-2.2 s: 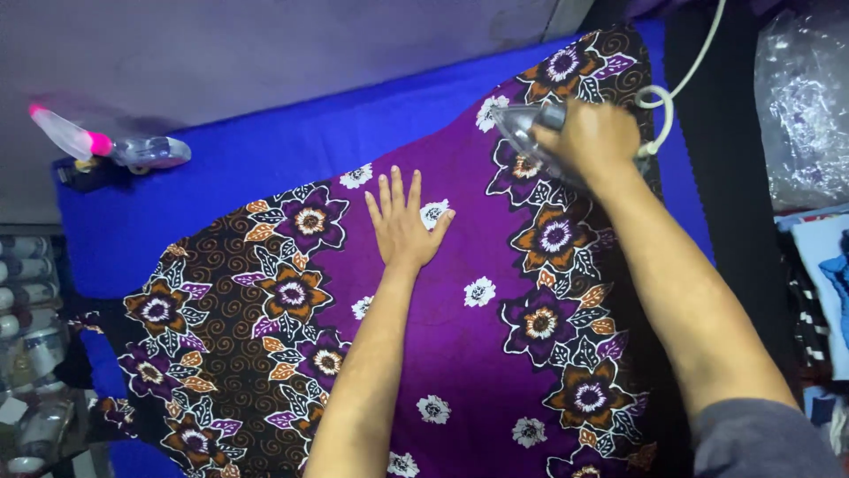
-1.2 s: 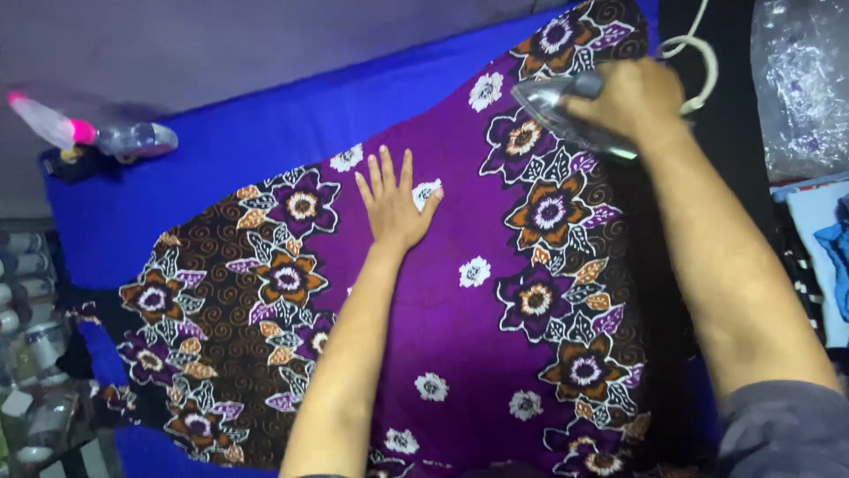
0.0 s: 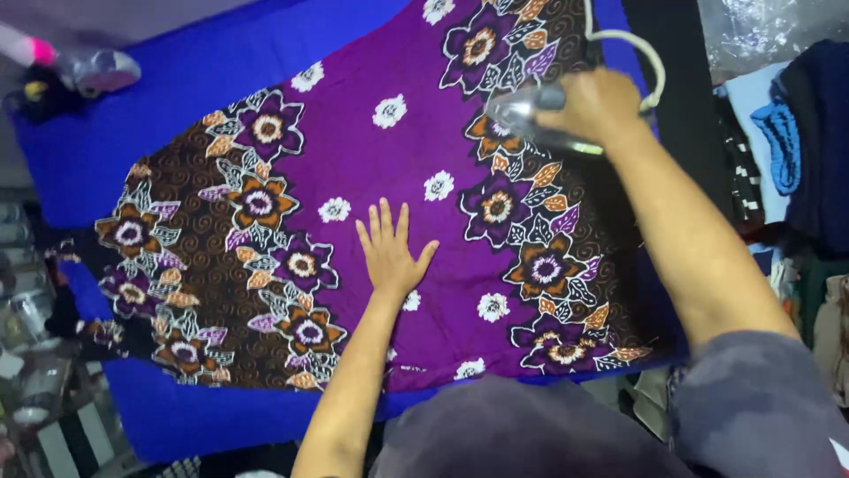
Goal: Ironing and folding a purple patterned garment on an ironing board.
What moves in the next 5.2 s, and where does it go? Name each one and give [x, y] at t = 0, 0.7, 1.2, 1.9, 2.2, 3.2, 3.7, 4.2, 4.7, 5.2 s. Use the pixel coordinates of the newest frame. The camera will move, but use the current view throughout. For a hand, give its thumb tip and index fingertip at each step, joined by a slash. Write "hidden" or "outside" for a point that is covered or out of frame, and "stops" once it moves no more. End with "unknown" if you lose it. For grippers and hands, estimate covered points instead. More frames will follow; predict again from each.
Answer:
grey corded clothes iron: [547, 117] [451, 170] [502, 194] [381, 204] [373, 153] [374, 222] [365, 126] [403, 169] [365, 46] [402, 23]
left hand: [436, 241]/[402, 203] [394, 270]/[352, 244] [365, 273]/[335, 251] [325, 286]/[279, 262] [323, 286]/[279, 260] [325, 262]/[285, 237] [327, 262]/[287, 236] [283, 101]/[267, 78] [308, 37]/[299, 41] [325, 79]/[302, 45]
right hand: [534, 120]/[563, 93] [429, 183]/[461, 153] [493, 207]/[507, 170] [366, 215]/[388, 189] [358, 161]/[382, 138] [361, 239]/[382, 216] [346, 129]/[372, 105] [391, 199]/[409, 166] [342, 58]/[376, 29] [381, 21]/outside

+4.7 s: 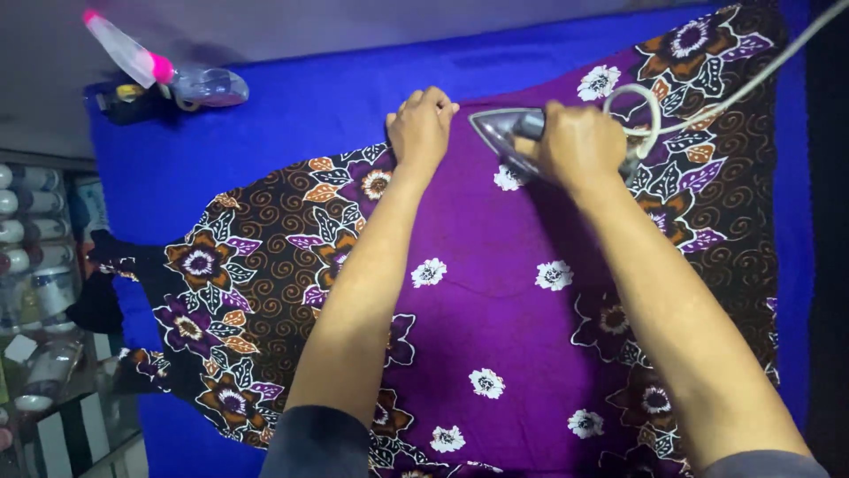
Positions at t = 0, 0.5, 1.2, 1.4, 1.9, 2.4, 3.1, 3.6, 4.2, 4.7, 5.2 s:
grey corded clothes iron: [533, 139] [577, 120] [574, 157] [577, 116] [575, 314] [523, 326] [486, 309] [429, 313] [386, 192] [504, 145] [453, 156]
left hand: [457, 106]/[444, 107] [466, 155]/[452, 116] [468, 155]/[452, 119] [466, 156]/[453, 122] [457, 220]/[448, 183] [411, 380]/[374, 352] [388, 361]/[366, 336] [285, 195]/[267, 179] [268, 181]/[257, 180] [317, 208]/[304, 183] [327, 213]/[296, 176]
right hand: [504, 145]/[551, 125] [555, 114]/[598, 94] [551, 168]/[598, 146] [558, 120]/[598, 98] [559, 347]/[578, 317] [507, 345]/[533, 314] [471, 326]/[495, 295] [422, 337]/[442, 311] [377, 196]/[403, 179] [490, 152]/[526, 117] [435, 171]/[465, 141]

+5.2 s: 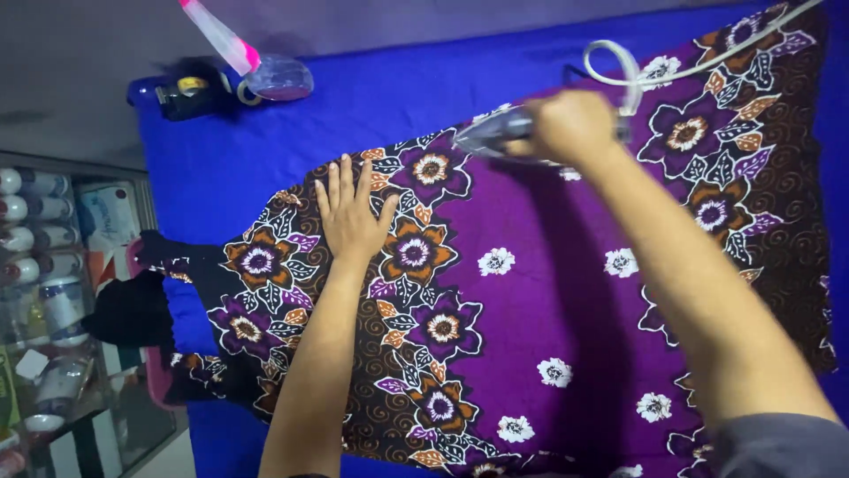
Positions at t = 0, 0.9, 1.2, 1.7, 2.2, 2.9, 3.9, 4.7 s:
grey corded clothes iron: [524, 135] [490, 150] [652, 138] [501, 283] [599, 243] [389, 189] [317, 240] [606, 155]
left hand: [395, 195]/[366, 158] [387, 198]/[356, 163] [394, 197]/[364, 164] [421, 276]/[394, 242] [348, 300]/[315, 273] [219, 239]/[199, 230] [236, 300]/[195, 283] [570, 282]/[542, 237]
right hand: [506, 150]/[535, 120] [480, 163]/[506, 134] [634, 138]/[667, 111] [484, 299]/[515, 280] [581, 239]/[619, 220] [373, 193]/[404, 173] [298, 254]/[333, 232] [595, 141]/[633, 140]

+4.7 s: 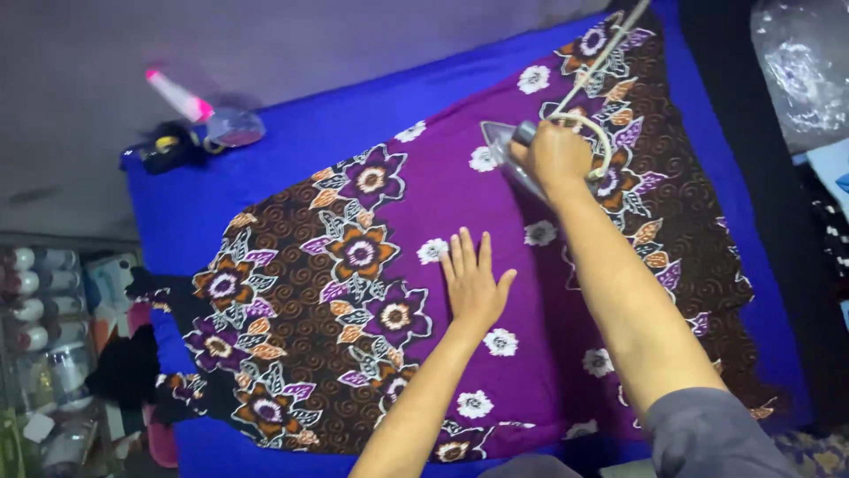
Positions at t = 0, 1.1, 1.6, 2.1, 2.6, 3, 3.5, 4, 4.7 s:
grey corded clothes iron: [521, 155] [615, 162] [773, 44] [738, 60] hidden hidden hidden hidden hidden
purple floral patterned dress: [458, 266] [458, 266] [458, 266] [458, 266] [458, 266] [458, 266] [466, 273] [456, 273] [454, 285]
left hand: [513, 271]/[480, 234] [529, 248]/[496, 213] [533, 250]/[501, 214] [530, 255]/[497, 220] [539, 270]/[525, 253] [550, 435]/[535, 409] [551, 473]/[554, 459] [535, 447]/[536, 433] [558, 467]/[544, 437]
right hand: [508, 145]/[541, 140] [598, 163]/[622, 154] [778, 20]/[814, 33] [755, 52]/[760, 61] [635, 284]/[654, 269] [656, 421]/[667, 414] [680, 434]/[696, 420] [645, 422]/[652, 403] [680, 405]/[684, 398]

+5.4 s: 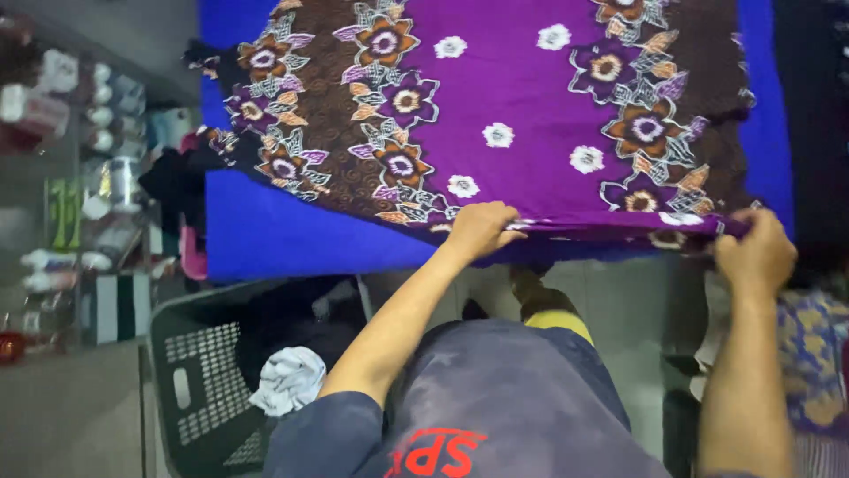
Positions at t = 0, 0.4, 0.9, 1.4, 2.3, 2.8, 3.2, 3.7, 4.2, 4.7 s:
purple floral patterned dress: [464, 93] [466, 105] [483, 91] [473, 56] [461, 51] [457, 52] [460, 48] [462, 50] [475, 55] [464, 45]
left hand: [524, 237]/[516, 219] [496, 219]/[480, 206] [495, 137]/[477, 128] [473, 28]/[454, 23] [558, 133]/[558, 102] [552, 132]/[559, 111] [551, 133]/[558, 111] [545, 130]/[552, 119] [544, 157]/[551, 135] [400, 163]/[383, 136]
right hand: [737, 240]/[740, 230] [751, 224]/[759, 221] [796, 126]/[788, 114] outside [753, 74]/[771, 67] [760, 73]/[769, 75] [753, 95]/[779, 84] [747, 104]/[770, 107] [763, 120]/[830, 105] [435, 153]/[433, 129]

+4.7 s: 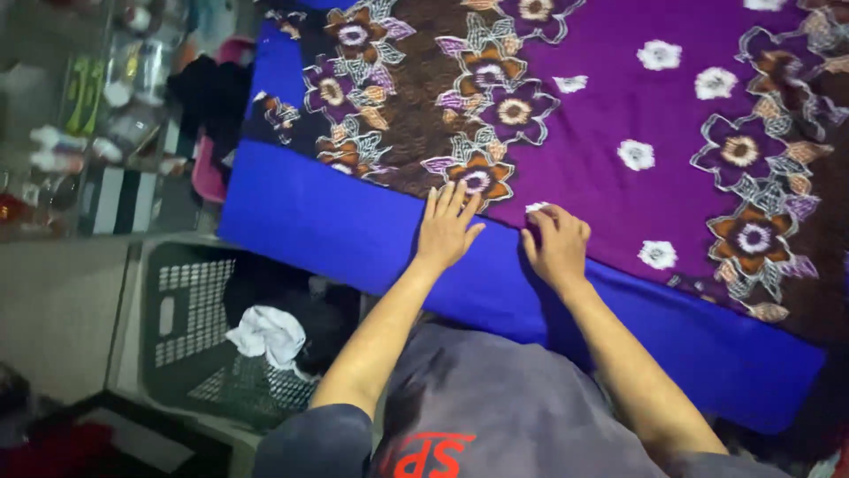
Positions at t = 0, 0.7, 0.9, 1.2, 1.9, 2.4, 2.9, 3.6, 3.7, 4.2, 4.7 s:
purple floral patterned dress: [584, 113] [540, 103] [532, 99] [524, 97] [556, 88] [564, 86] [560, 91] [562, 92] [569, 96] [544, 113] [587, 119]
left hand: [483, 225]/[476, 193] [346, 165]/[337, 157] [341, 160]/[333, 149] [323, 163]/[316, 144] [350, 146]/[343, 132] [355, 146]/[348, 135] [351, 144]/[347, 137] [376, 121]/[364, 121] [374, 121]/[365, 122] [330, 168]/[323, 177] [321, 150]/[313, 163]
right hand: [524, 235]/[534, 213] [429, 154]/[429, 138] [428, 133]/[429, 127] [425, 137]/[426, 126] [467, 104]/[463, 85] [462, 128]/[468, 115] [406, 132]/[406, 124] [392, 104]/[389, 91] [401, 115]/[399, 96] [406, 205]/[407, 184] [408, 201]/[403, 190]

